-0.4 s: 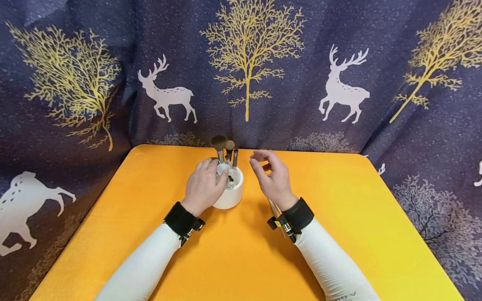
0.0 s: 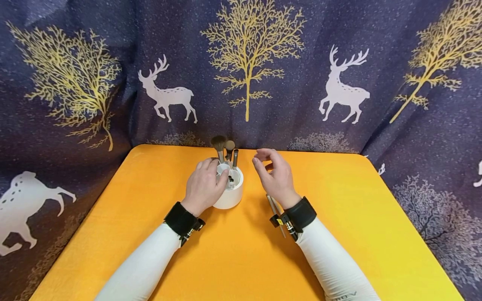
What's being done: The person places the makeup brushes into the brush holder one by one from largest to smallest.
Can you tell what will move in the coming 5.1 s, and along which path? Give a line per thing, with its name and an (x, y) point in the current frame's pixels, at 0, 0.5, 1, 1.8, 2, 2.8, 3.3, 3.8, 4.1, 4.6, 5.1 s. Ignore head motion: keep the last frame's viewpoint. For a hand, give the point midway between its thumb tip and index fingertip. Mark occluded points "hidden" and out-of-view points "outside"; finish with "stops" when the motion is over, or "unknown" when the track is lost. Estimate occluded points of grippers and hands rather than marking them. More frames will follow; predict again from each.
slim makeup brush with rounded brown tip: (276, 216) (276, 216) (276, 216) (276, 216) (276, 216) (276, 216) (276, 217) (277, 213) (277, 212) (275, 202) (272, 189)
right hand: (255, 156) (259, 155) (262, 160) (267, 176) (269, 183) (272, 196) (270, 199) (271, 200) (271, 199) (268, 191) (265, 178)

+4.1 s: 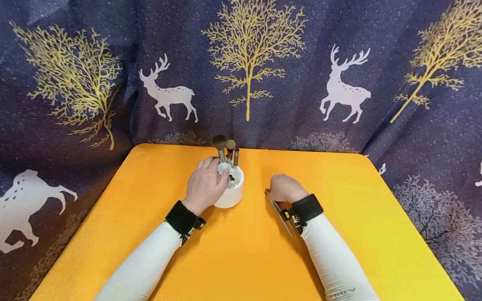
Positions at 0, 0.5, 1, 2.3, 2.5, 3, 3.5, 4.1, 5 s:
slim makeup brush with rounded brown tip: (278, 212) (276, 201) (273, 188) (267, 166) (266, 163) (263, 161) (259, 161) (252, 165) hidden
right hand: (271, 199) (269, 190) (266, 177) (264, 158) (264, 157) (264, 156) (265, 155) (257, 159) (255, 157)

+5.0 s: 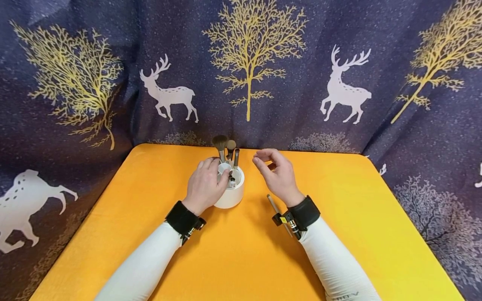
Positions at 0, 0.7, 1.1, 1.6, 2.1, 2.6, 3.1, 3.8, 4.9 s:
thin makeup brush with tiny tip: (279, 214) (279, 214) (279, 214) (279, 214) (279, 214) (280, 216) (279, 215) (274, 201) (266, 178)
right hand: (256, 157) (258, 162) (259, 173) (263, 185) (267, 199) (272, 203) (273, 206) (268, 192) (264, 167)

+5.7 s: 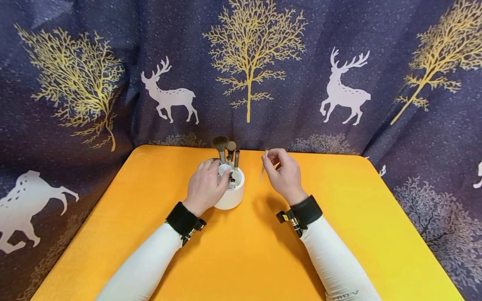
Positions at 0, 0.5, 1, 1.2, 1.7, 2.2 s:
thin makeup brush with tiny tip: (264, 165) (259, 164) (254, 164) (251, 165) (248, 168) (235, 177)
right hand: (266, 157) (264, 155) (260, 157) (258, 159) (252, 162) (248, 163)

